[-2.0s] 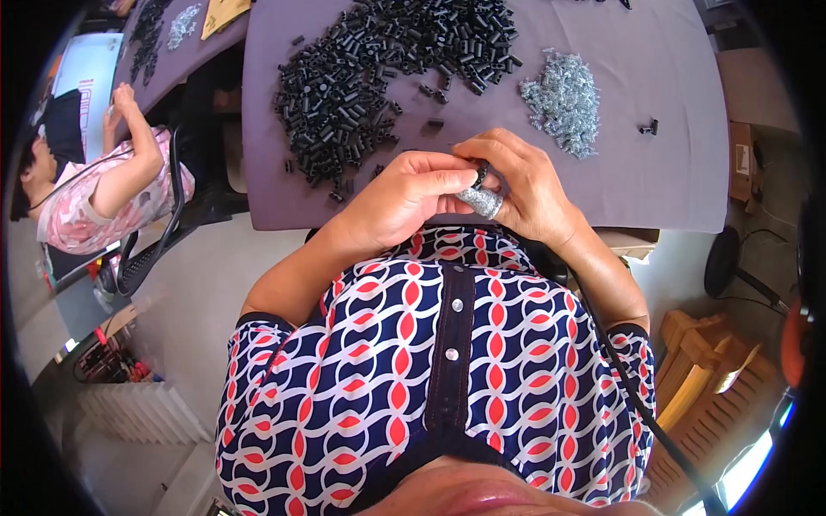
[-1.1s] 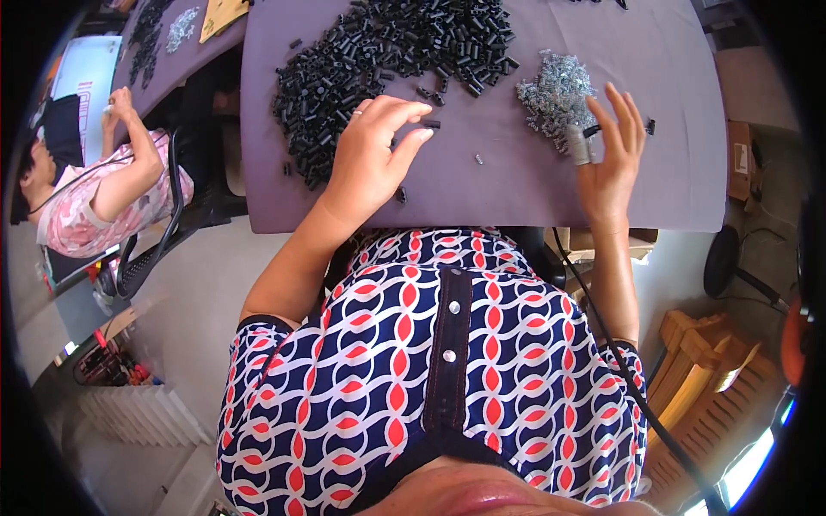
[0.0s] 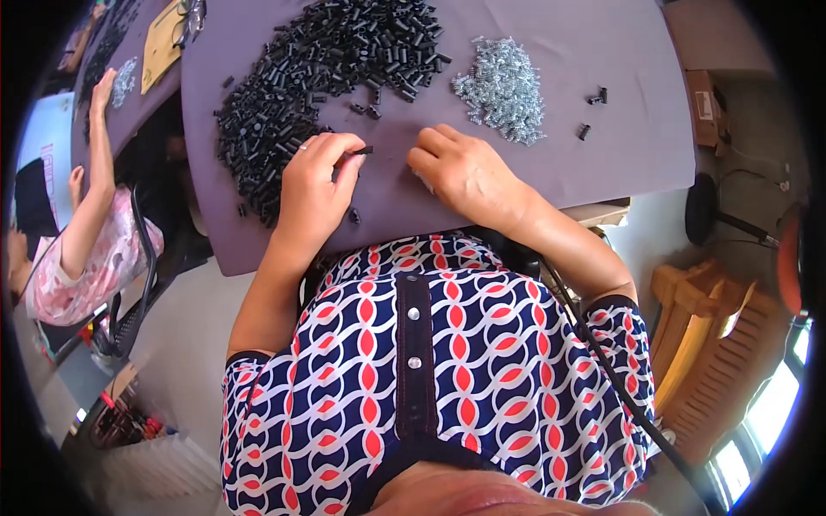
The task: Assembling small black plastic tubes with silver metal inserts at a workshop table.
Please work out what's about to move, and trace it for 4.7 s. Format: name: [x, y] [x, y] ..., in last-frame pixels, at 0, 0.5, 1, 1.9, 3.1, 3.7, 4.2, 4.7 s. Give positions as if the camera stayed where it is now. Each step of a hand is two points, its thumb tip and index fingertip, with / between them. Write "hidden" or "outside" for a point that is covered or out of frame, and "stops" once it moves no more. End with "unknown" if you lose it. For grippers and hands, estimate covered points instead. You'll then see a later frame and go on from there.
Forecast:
black plastic tube: [364, 151] [364, 150] [376, 162] [402, 182] [315, 179] [364, 165] [398, 167] [397, 181]
small black plastic piece: hidden hidden hidden hidden hidden [400, 146] [412, 160] [409, 176]
left hand: [356, 155]/[357, 142] [362, 159]/[362, 147] [371, 165]/[380, 148] [390, 176]/[404, 173] [315, 179]/[325, 173] [363, 167]/[373, 163] [390, 170]/[397, 166] [388, 172]/[401, 177]
right hand: [427, 178]/[424, 168] [453, 168]/[431, 153] [448, 164]/[435, 149] [426, 199]/[412, 178] [338, 111]/[330, 108] [404, 156]/[396, 138] [424, 169]/[411, 153] [464, 178]/[422, 171]

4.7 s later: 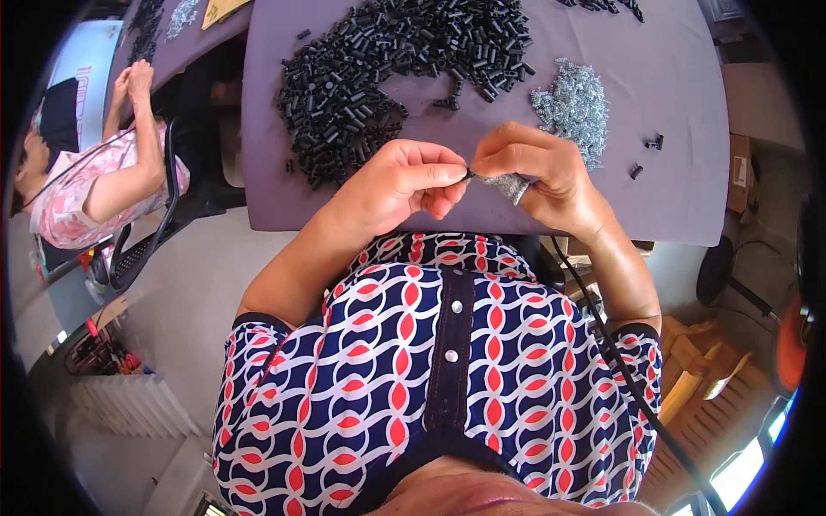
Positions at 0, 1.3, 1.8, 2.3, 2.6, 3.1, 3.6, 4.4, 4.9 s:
black plastic tube: [466, 174] [485, 170] [487, 180] [504, 174] [650, 151] stops
black plastic tube: [415, 157] [415, 157] [415, 157] [415, 157] [415, 157] [415, 157] [406, 144] [444, 163] [445, 162]
left hand: [453, 164]/[463, 172] [470, 164]/[490, 168] [474, 170]/[496, 175] [467, 164]/[480, 164] [396, 149]/[398, 139] [403, 158]/[406, 146] [403, 149]/[403, 141] [434, 172]/[447, 159] [438, 170]/[448, 156]
right hand: [523, 187]/[489, 171] [464, 190]/[465, 137] [463, 201]/[468, 145] [497, 183]/[498, 135] [637, 150]/[655, 128] [546, 157]/[518, 126] [452, 111]/[448, 96] [543, 167]/[538, 126] [536, 173]/[521, 135]

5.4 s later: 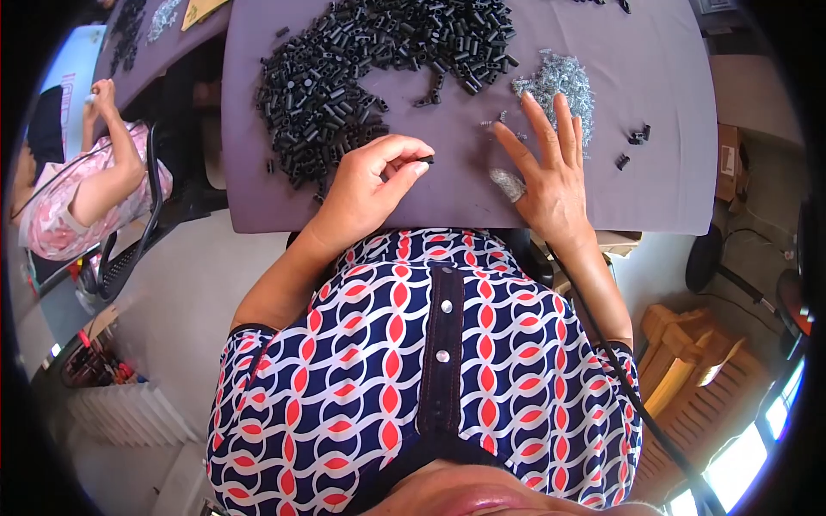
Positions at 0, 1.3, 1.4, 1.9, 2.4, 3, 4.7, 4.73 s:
black plastic tube: [425, 159] [439, 181] [439, 189] [433, 171] [442, 231] [418, 216] [419, 203] [420, 203]
left hand: [418, 168]/[428, 154] [426, 185]/[438, 174] [427, 190]/[439, 180] [425, 173]/[435, 167] [435, 227]/[448, 222] [408, 221]/[419, 216] [413, 210]/[418, 202] [414, 211]/[419, 203]
right hand: [530, 175]/[502, 128] [466, 177]/[453, 157] [464, 188]/[453, 169] [460, 181]/[456, 159] [449, 226]/[449, 202] [394, 104]/[363, 95] [434, 106]/[402, 90] [428, 108]/[397, 94]

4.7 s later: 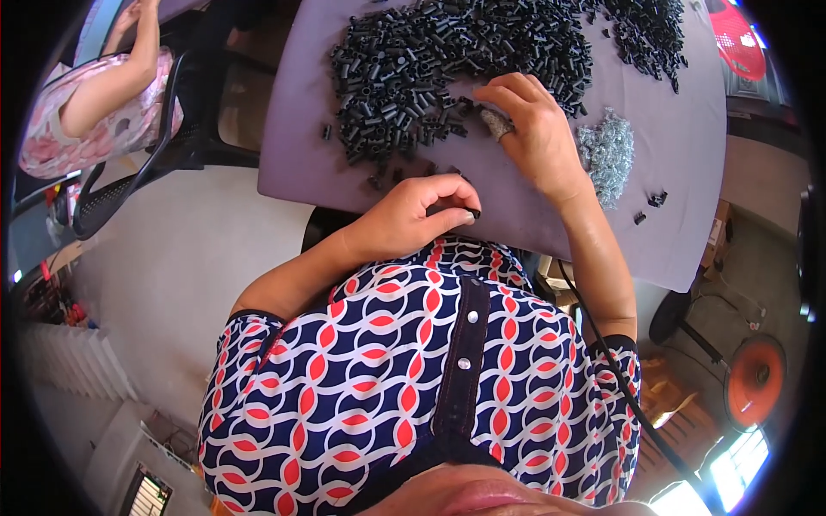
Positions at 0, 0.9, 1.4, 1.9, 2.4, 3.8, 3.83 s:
black plastic tube: [474, 213] [472, 216] [477, 172] [511, 194] [504, 206] [518, 216] [518, 216]
small black plastic piece: hidden hidden [518, 160] [519, 194] hidden hidden hidden
left hand: [467, 219]/[472, 213] [463, 222]/[469, 214] [469, 177]/[478, 174] [502, 193]/[507, 187] [497, 203]/[500, 199] [510, 204]/[524, 214] [509, 204]/[524, 214]
right hand: [503, 127]/[481, 104] [430, 132]/[424, 125] [521, 170]/[515, 152] [527, 207]/[523, 190] [532, 212]/[516, 198] [496, 225]/[510, 182] [496, 225]/[511, 182]

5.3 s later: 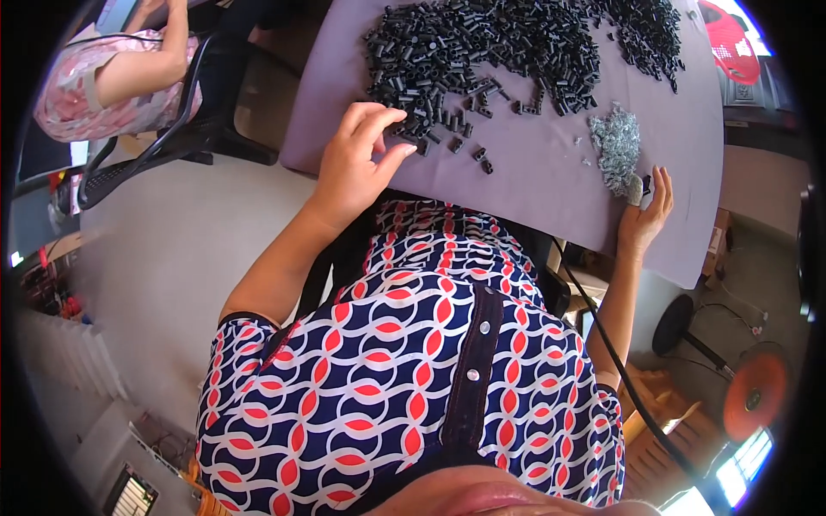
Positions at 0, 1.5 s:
left hand: [409, 147]/[402, 114] [376, 80]/[370, 64]

